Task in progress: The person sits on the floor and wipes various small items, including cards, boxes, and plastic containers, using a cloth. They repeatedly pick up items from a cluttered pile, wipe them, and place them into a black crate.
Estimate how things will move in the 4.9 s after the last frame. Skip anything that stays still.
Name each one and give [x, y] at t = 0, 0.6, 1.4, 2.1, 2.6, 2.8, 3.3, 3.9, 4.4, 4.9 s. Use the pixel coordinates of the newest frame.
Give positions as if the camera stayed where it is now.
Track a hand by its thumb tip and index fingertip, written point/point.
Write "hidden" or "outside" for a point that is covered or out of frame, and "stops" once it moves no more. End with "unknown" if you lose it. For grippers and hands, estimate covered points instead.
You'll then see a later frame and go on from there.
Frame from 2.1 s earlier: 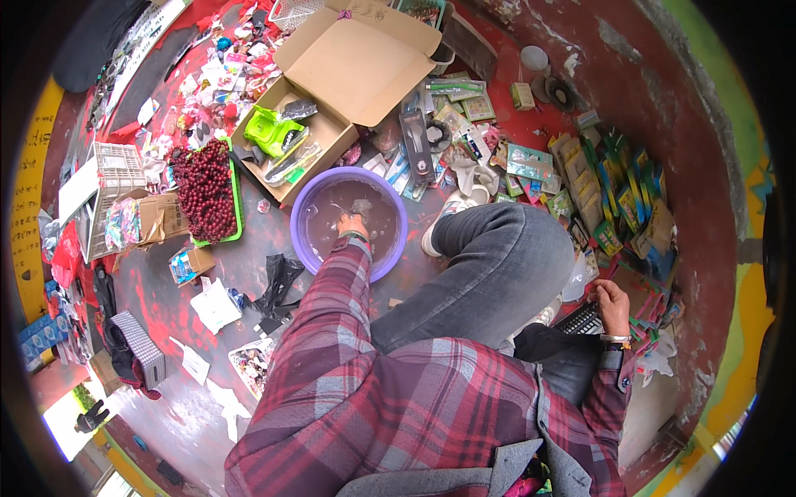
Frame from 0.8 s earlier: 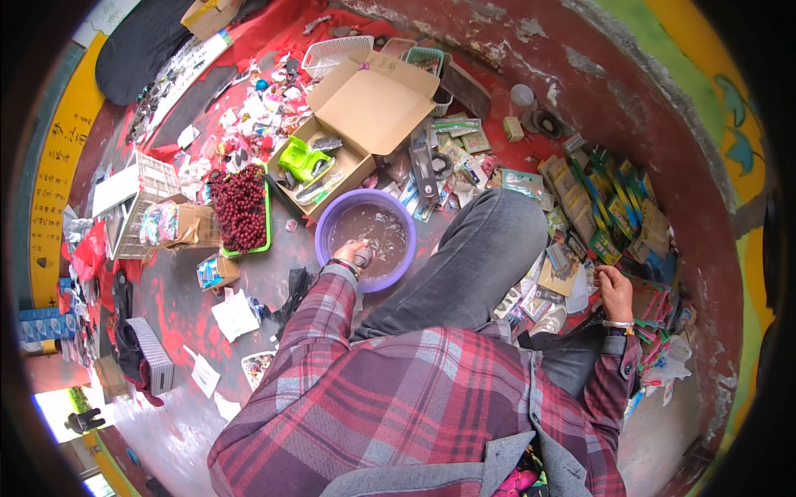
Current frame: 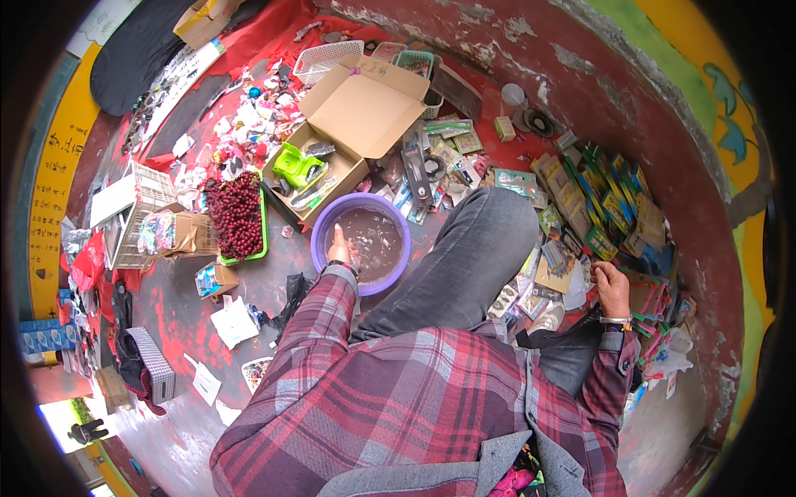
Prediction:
gray-purple cloth: [353, 255] [367, 246] [364, 244] [359, 249] [356, 251] [354, 250] [358, 240] [590, 249] [638, 267] [647, 307]
left hand: [336, 225]/[350, 241] [364, 243]/[365, 237] [355, 224]/[359, 227] [360, 230]/[359, 232] [350, 227]/[352, 236] [352, 229]/[352, 237] [350, 229]/[354, 224] [586, 240]/[599, 215] [638, 242]/[643, 234] [661, 295]/[681, 307]
right hand: [599, 270]/[594, 267] [596, 270]/[593, 266] [596, 271]/[593, 267] [595, 271]/[593, 266] [595, 271]/[592, 266] [595, 270]/[592, 265] [594, 274]/[591, 269] [597, 281]/[595, 239] [656, 274]/[648, 271] [634, 290]/[622, 274]

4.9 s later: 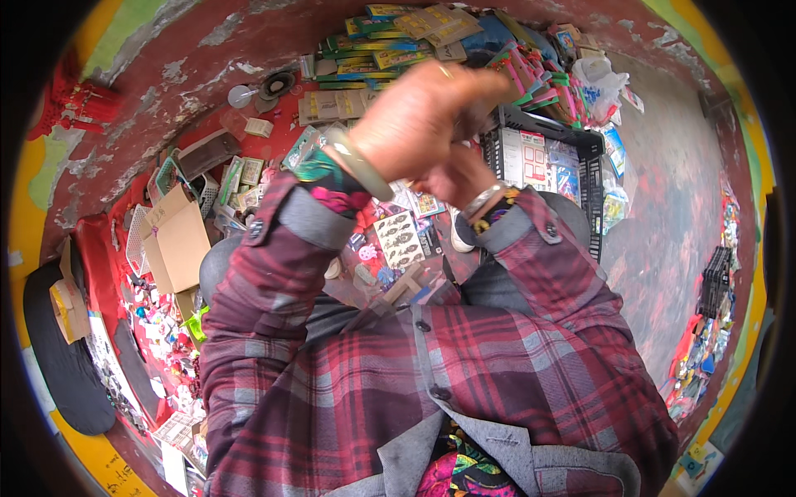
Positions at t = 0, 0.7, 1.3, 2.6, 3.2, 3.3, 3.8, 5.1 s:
gray-purple cloth: [470, 124] [489, 95] [537, 110] [495, 90] [442, 103] [436, 109] [457, 98] [376, 120]
feather temporary tattoo pack: [400, 240] [400, 240] [405, 241] [340, 106] [335, 93] [326, 98] [320, 119] [393, 136]
left hand: [449, 108]/[493, 83] [385, 111]/[387, 85] [388, 236]/[384, 223] [292, 124]/[299, 108] [311, 122]/[325, 91] [295, 111]/[322, 83] [287, 122]/[302, 112] [332, 123]/[373, 109]
right hand: [447, 120]/[422, 121] [507, 81]/[484, 71] [554, 125]/[535, 111] [481, 97]/[470, 81] [390, 87]/[395, 86] [396, 97]/[397, 90] [444, 51]/[425, 70] [343, 123]/[339, 76]

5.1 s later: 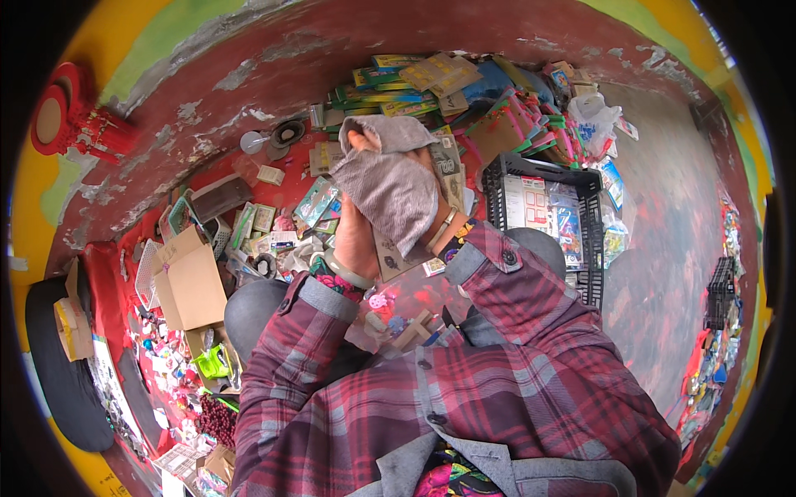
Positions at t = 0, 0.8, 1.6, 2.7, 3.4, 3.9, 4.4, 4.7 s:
gray-purple cloth: [389, 180] [438, 150] [451, 164] [360, 193] [356, 168] [377, 152] [379, 150] [452, 214]
feather temporary tattoo pack: [410, 205] [367, 194] [342, 170] [306, 159] [341, 151] [357, 187] [381, 207] [382, 194]
left hand: [350, 184]/[387, 169] [317, 185]/[342, 173] [285, 169]/[311, 151] [287, 175]/[302, 156] [288, 175]/[333, 143] [347, 191]/[372, 171] [364, 248]/[381, 241] [349, 223]/[362, 199]
right hand: [359, 183]/[355, 138] [420, 136]/[405, 117] [414, 159]/[400, 135] [378, 208]/[364, 192] [346, 227]/[327, 192] [377, 171]/[371, 134] [369, 180]/[360, 153] [437, 119]/[429, 132]

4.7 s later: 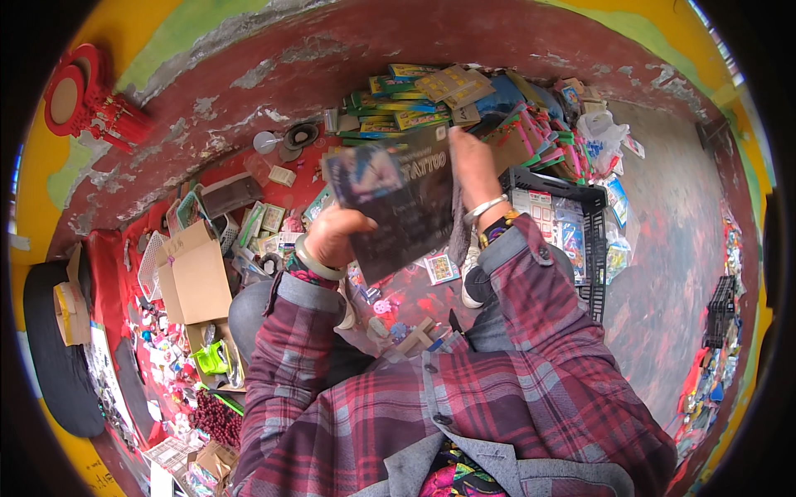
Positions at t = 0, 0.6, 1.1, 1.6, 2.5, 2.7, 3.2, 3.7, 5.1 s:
gray-purple cloth: [460, 224] [372, 180] [362, 177] [420, 210] [429, 166] [411, 185] [431, 190] [458, 185] [377, 180]
feather temporary tattoo pack: [396, 201] [353, 163] [345, 163] [354, 161] [383, 175] [392, 228] [382, 219] [383, 214] [411, 230]
left hand: [362, 228]/[375, 204] [313, 178]/[336, 164] [303, 174]/[331, 156] [286, 170]/[314, 147] [354, 174]/[313, 129] [389, 202]/[379, 179] [355, 179]/[361, 179] [332, 172]/[342, 172] [387, 223]/[399, 186]
right hand: [449, 131]/[441, 143] [358, 222]/[342, 197] [351, 243]/[330, 215] [435, 142]/[419, 140] [425, 165]/[414, 152] [415, 183]/[404, 167] [421, 189]/[418, 180] [443, 177]/[439, 170] [378, 189]/[374, 157]

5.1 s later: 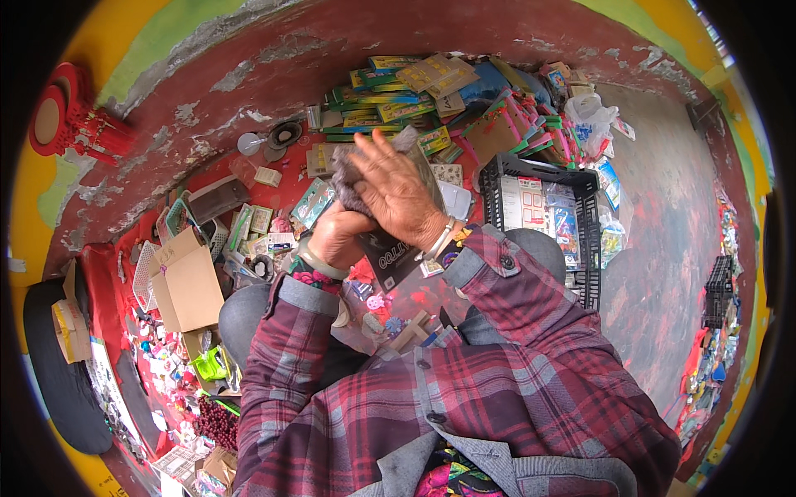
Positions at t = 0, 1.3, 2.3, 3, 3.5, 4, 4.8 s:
gray-purple cloth: [361, 174] [361, 185] [372, 146] [385, 193] [390, 206] [372, 263] [356, 268]
feather temporary tattoo pack: [398, 224] [327, 175] [363, 221] [324, 202] [348, 125] [519, 116] [557, 315]
left hand: [373, 218]/[384, 179] [318, 193]/[346, 166] [377, 229]/[373, 182] [351, 258]/[366, 221] [337, 218]/[351, 179] [337, 261]/[349, 235] [330, 255]/[334, 246]
right hand: [362, 183]/[357, 150] [333, 237]/[312, 202] [351, 188]/[335, 153] [365, 147]/[376, 125] [411, 125]/[405, 127] [557, 135]/[555, 130] [569, 330]/[567, 325]

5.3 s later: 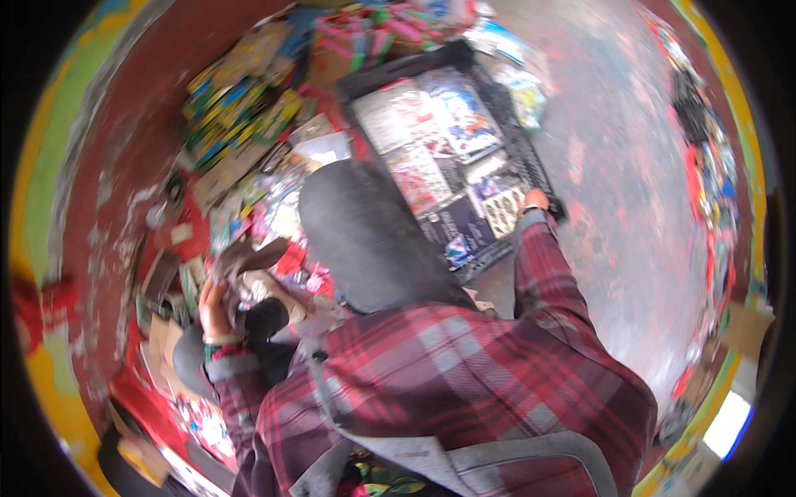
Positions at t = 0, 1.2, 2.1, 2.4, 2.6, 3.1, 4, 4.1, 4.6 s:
gray-purple cloth: [244, 263] [211, 183] [211, 166] [211, 208] [220, 236] [227, 244] [223, 237] [222, 233] [197, 231]
small red and pink pencil sharpener: hidden [320, 283] [205, 229] [162, 255] [167, 252] [180, 239] [172, 222] [170, 226] [172, 248]
left hand: [216, 288]/[217, 275] [323, 285]/[309, 279] [202, 243]/[208, 213] [164, 269]/[166, 234] [177, 266]/[168, 234] [201, 255]/[183, 222] [185, 246]/[183, 228] [175, 250]/[176, 225] [180, 252]/[179, 224]
right hand: [504, 190]/[506, 191] [205, 149]/[201, 146] [200, 123]/[199, 134] [191, 182]/[184, 181] [191, 220]/[179, 208] [189, 237]/[184, 221] [181, 202]/[185, 203] [187, 225]/[181, 206] [197, 244]/[171, 229]

